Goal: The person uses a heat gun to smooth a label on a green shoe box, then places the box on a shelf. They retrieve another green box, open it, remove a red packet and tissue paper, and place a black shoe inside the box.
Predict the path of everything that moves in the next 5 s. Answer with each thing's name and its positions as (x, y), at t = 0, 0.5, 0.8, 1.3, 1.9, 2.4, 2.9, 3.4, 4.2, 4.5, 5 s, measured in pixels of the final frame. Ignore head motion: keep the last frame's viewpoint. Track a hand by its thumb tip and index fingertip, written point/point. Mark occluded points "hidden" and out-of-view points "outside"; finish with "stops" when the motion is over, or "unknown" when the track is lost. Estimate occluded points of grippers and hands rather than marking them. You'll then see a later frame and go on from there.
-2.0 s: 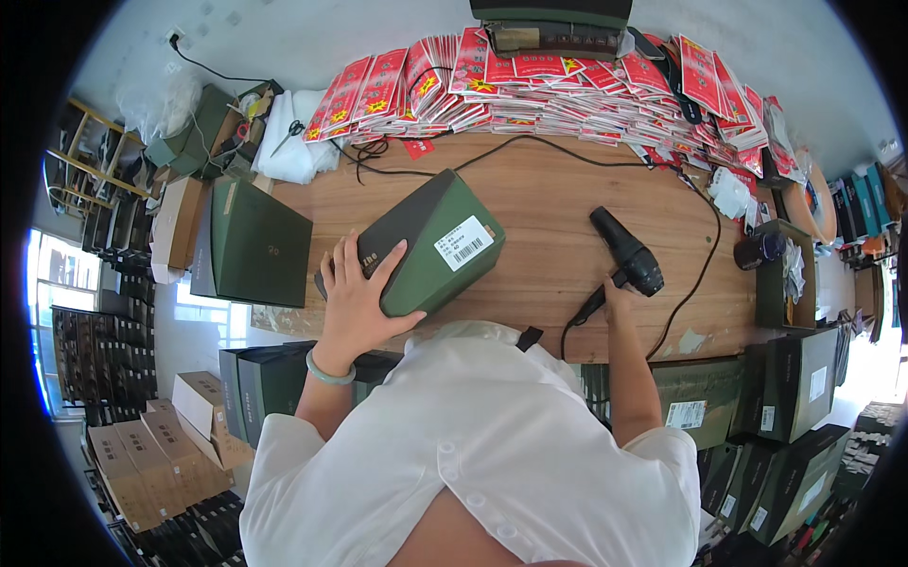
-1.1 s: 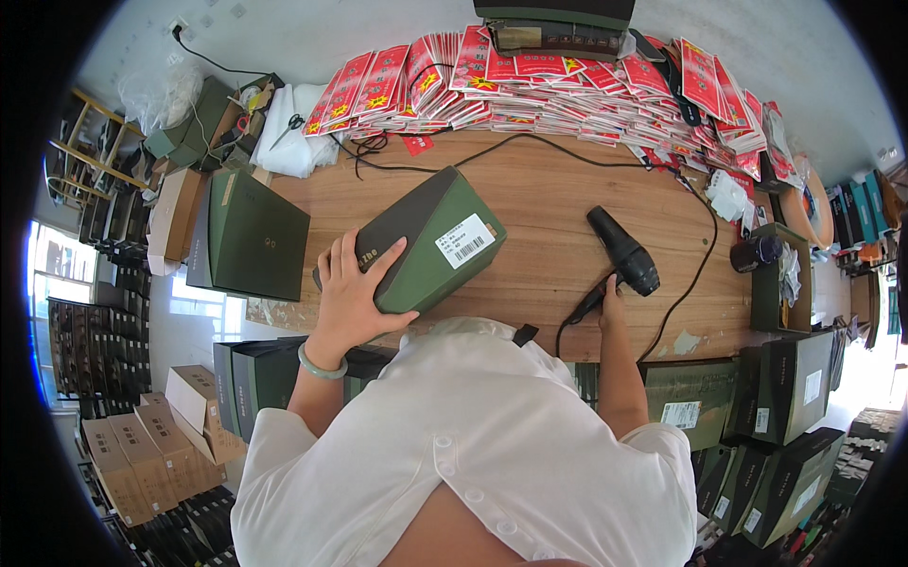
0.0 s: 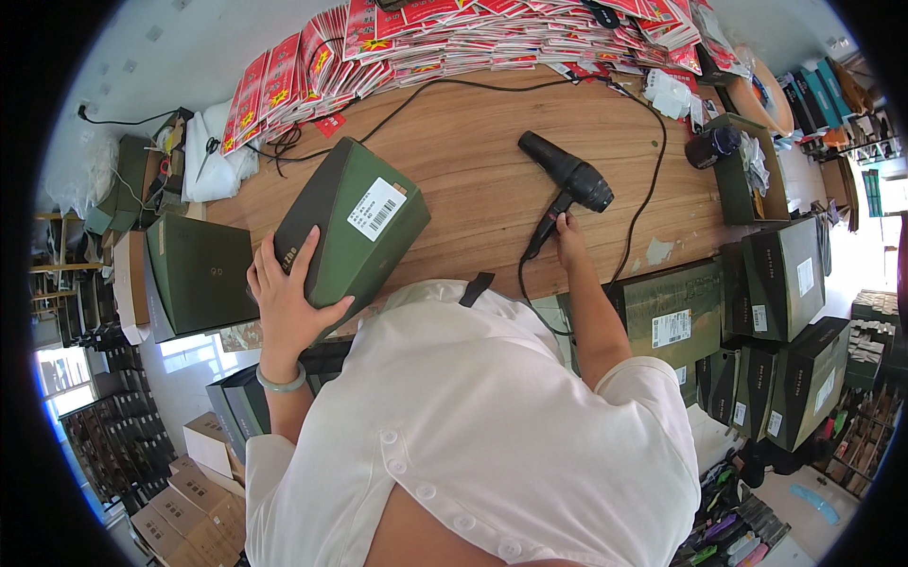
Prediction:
black hair dryer: (572, 177) (571, 176) (577, 175) (580, 154) (459, 181) (442, 196) (449, 193) (463, 220) (465, 189) (445, 178) (427, 173)
green and black shoe box: hidden (344, 234) (342, 231) (312, 226) (305, 239) stops
right hand: (560, 211)/(556, 206) (555, 212)/(555, 208) (557, 195)/(560, 204) (575, 186)/(574, 198) (491, 256)/(500, 201) (463, 270)/(473, 220) (468, 270)/(477, 229) (484, 299)/(491, 251) (486, 275)/(495, 218) (463, 257)/(473, 199) (458, 256)/(463, 192)

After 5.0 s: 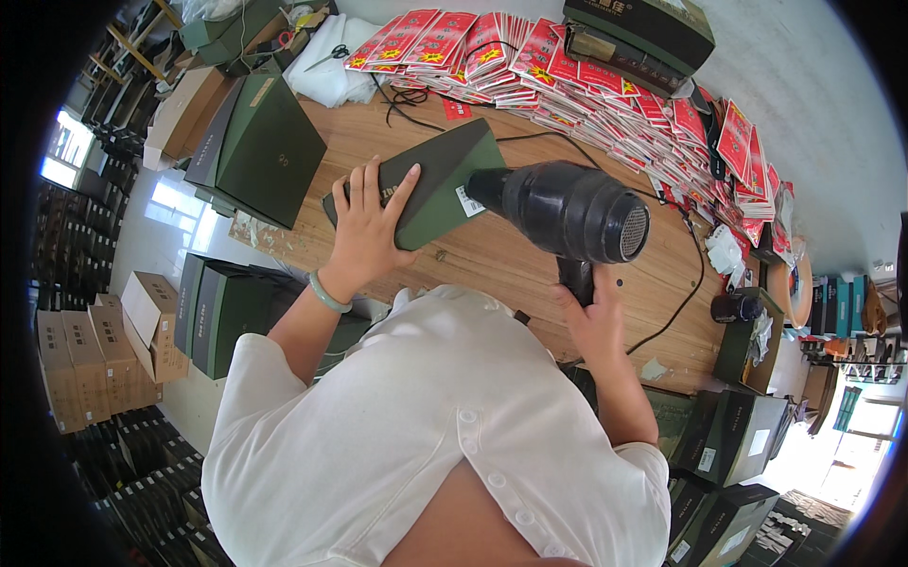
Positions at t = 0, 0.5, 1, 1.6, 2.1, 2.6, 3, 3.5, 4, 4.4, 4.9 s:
black hair dryer: (567, 213) (554, 237) (562, 244) (568, 257) (578, 231) (569, 212) (552, 221) (549, 236) (560, 250) (579, 237) (573, 209)
right hand: (551, 288)/(583, 244) (534, 302)/(562, 267) (539, 315)/(562, 281) (545, 328)/(570, 291) (556, 300)/(584, 260) (549, 285)/(577, 244) (531, 297)/(556, 259) (534, 310)/(556, 277) (546, 322)/(568, 284) (555, 311)/(582, 279) (555, 288)/(583, 250)

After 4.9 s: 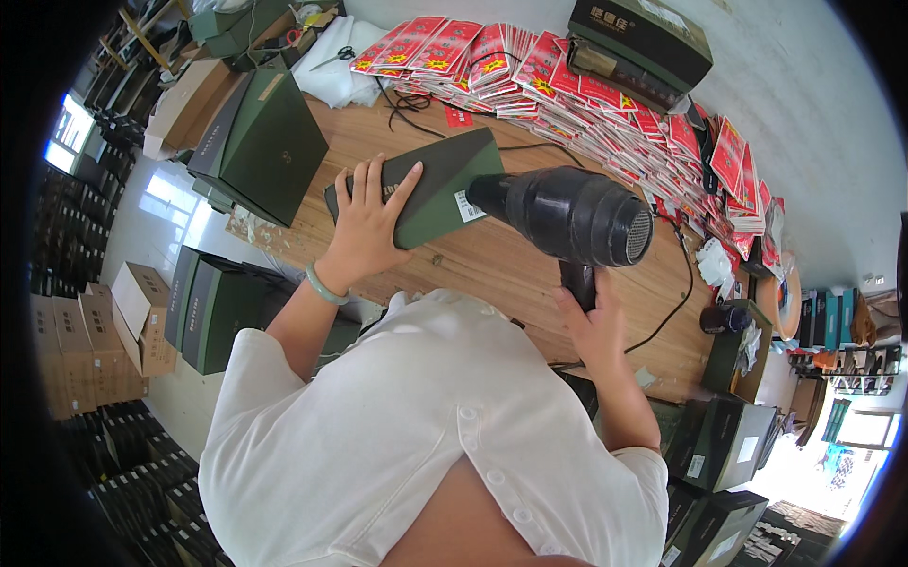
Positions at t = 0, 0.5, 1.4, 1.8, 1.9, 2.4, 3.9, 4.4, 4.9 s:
black hair dryer: (572, 217) (568, 225) (574, 253) (573, 233) (559, 240) (564, 216) (555, 216) (640, 244) (626, 257)
green and black shoe box: (420, 189) (419, 187) (420, 187) (417, 188) (420, 186) (418, 184) (419, 183) (429, 202) (427, 217)
left hand: (407, 247)/(420, 166) (406, 246)/(420, 165) (406, 244)/(420, 164) (407, 245)/(419, 163) (408, 245)/(420, 162) (407, 245)/(419, 162) (404, 241)/(413, 155) (401, 265)/(412, 176) (414, 272)/(433, 208)
right hand: (552, 291)/(580, 256) (547, 294)/(575, 252) (549, 325)/(574, 293) (551, 310)/(577, 272) (547, 313)/(573, 276) (539, 299)/(571, 261) (549, 292)/(573, 261) (633, 259)/(624, 270) (616, 263)/(631, 262)

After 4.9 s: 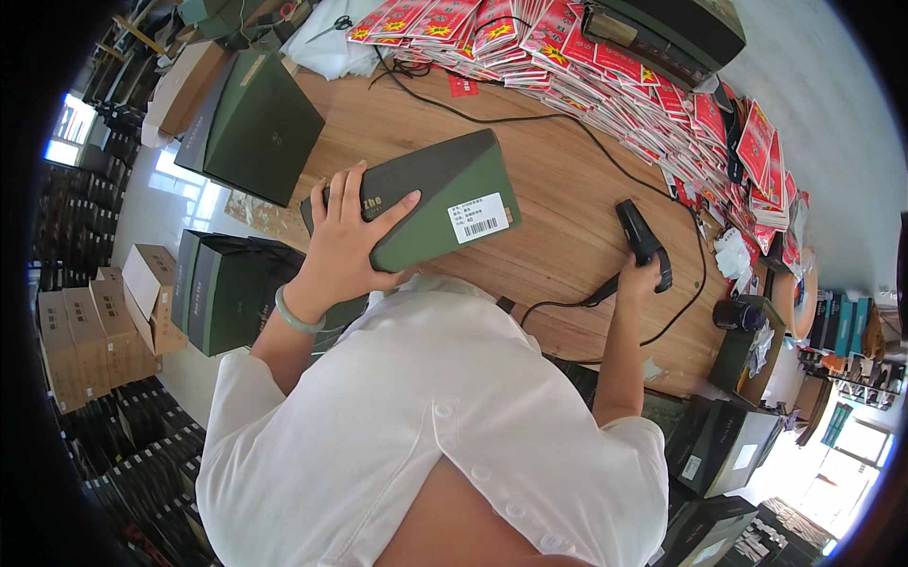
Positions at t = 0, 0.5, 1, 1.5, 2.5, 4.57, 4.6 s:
green and black shoe box: (417, 203) (421, 210) (423, 214) (422, 211) (420, 204) (581, 127) (581, 127)
white barcode label: (478, 217) (451, 218) (442, 226) (449, 228) (443, 218) (579, 254) (574, 251)
right hand: (633, 252)/(649, 253) (517, 209)/(514, 186) (519, 213)/(506, 189) (517, 216)/(522, 206) (517, 219)/(521, 213) (599, 265)/(610, 253) (595, 260)/(607, 248)

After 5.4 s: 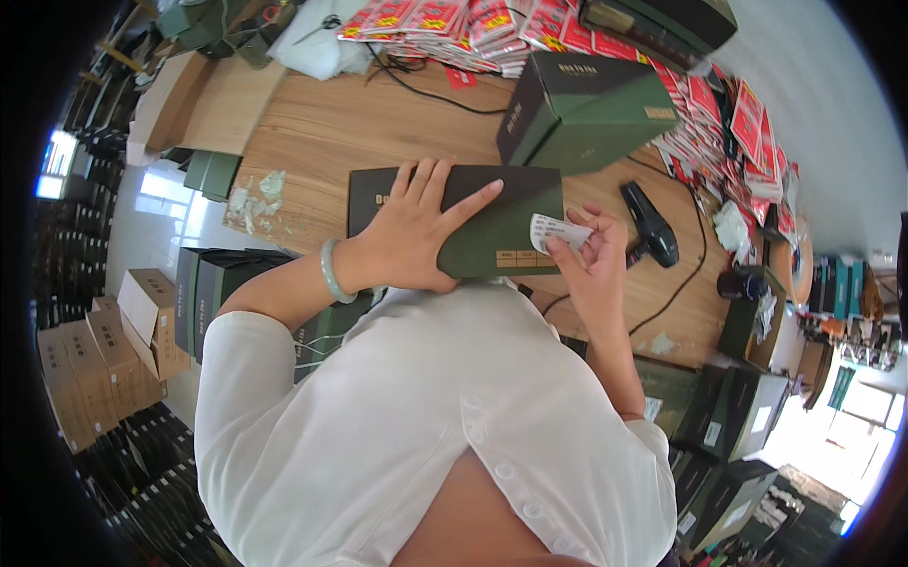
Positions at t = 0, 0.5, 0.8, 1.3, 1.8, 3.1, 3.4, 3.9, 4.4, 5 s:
white barcode label: (558, 234) (535, 244) (530, 243) (529, 244) (526, 242) stops
left hand: (447, 266)/(488, 174) (466, 269)/(517, 233) (465, 267)/(515, 242) (462, 271)/(513, 253) (475, 271)/(531, 258) (478, 276)/(527, 229) (479, 275)/(528, 238) (469, 262)/(486, 248) (467, 250)/(468, 227) (462, 240)/(465, 221)
right hand: (548, 241)/(580, 223) (530, 249)/(566, 234) (527, 250)/(561, 234) (533, 246)/(560, 235) (547, 235)/(561, 234) (543, 229)/(559, 229) (537, 247)/(562, 219) (493, 287)/(524, 219) (498, 270)/(554, 193) (492, 295)/(532, 218)

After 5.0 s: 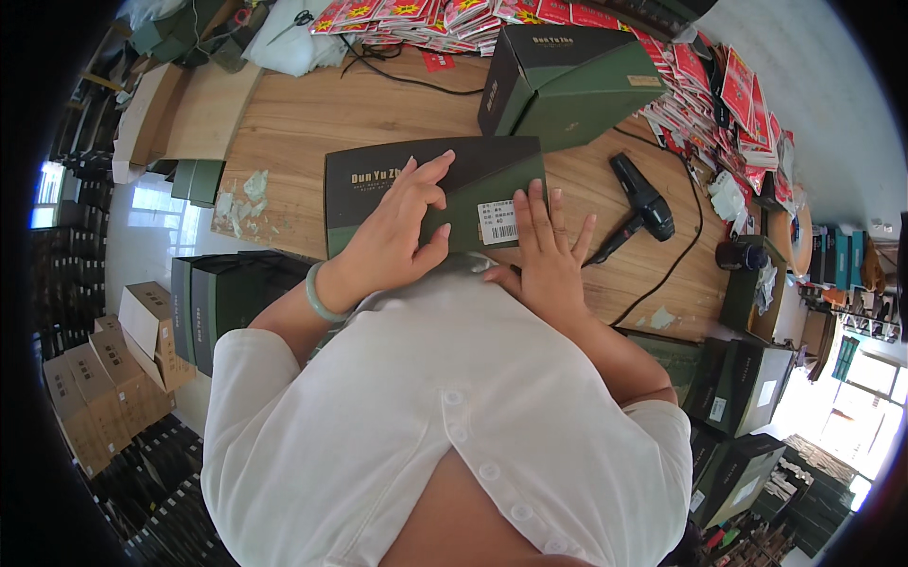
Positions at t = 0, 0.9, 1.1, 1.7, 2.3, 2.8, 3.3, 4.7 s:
green and black shoe box: (436, 197) (433, 191) (426, 194) (317, 206) (337, 237) (311, 370) (277, 479) (104, 315)
white barcode label: (505, 221) (504, 208) (498, 209) (384, 230) (427, 257) (382, 340) (309, 455) (118, 314)
left hand: (440, 226)/(439, 206) (304, 176)/(306, 161) (318, 198)/(358, 198) (243, 222)/(262, 208) (292, 266)/(317, 256) (303, 419)/(312, 397) (304, 508)/(303, 493) (109, 343)/(114, 333)
right hand: (478, 280)/(512, 198) (570, 158)/(546, 158) (542, 149)/(492, 155) (407, 150)/(389, 149) (395, 171)/(380, 188) (303, 291)/(308, 313) (238, 452)/(257, 453) (92, 288)/(101, 293)

